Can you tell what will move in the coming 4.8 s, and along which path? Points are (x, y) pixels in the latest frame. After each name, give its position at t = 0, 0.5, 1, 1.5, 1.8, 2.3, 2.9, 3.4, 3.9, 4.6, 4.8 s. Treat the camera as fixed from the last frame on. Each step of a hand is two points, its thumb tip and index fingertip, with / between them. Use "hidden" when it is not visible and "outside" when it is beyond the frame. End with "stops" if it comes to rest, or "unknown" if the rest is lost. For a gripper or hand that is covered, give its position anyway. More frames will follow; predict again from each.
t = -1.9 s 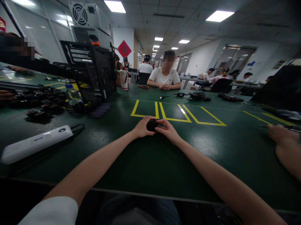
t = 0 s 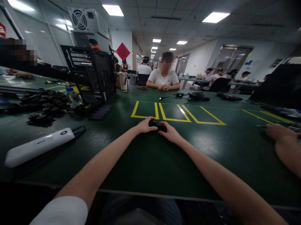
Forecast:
black computer mouse: (155, 126) (159, 131) (145, 219) (59, 158) (58, 160) (53, 161) (120, 137) (154, 123) (153, 126) stops
left hand: (157, 129)/(156, 120) (163, 139)/(160, 125) outside/(156, 212) (70, 155)/(75, 148) (65, 157)/(68, 150) (63, 162)/(65, 150) (123, 143)/(125, 129) (157, 128)/(156, 117) (157, 132)/(157, 119) (155, 134)/(157, 120) (155, 134)/(157, 120)
right hand: (159, 132)/(159, 123) (162, 138)/(161, 130) outside/(147, 204) (212, 167)/(213, 157) (216, 165)/(215, 159) (213, 165)/(213, 161) (192, 157)/(190, 153) (155, 120)/(154, 119) (156, 127)/(155, 122) stops

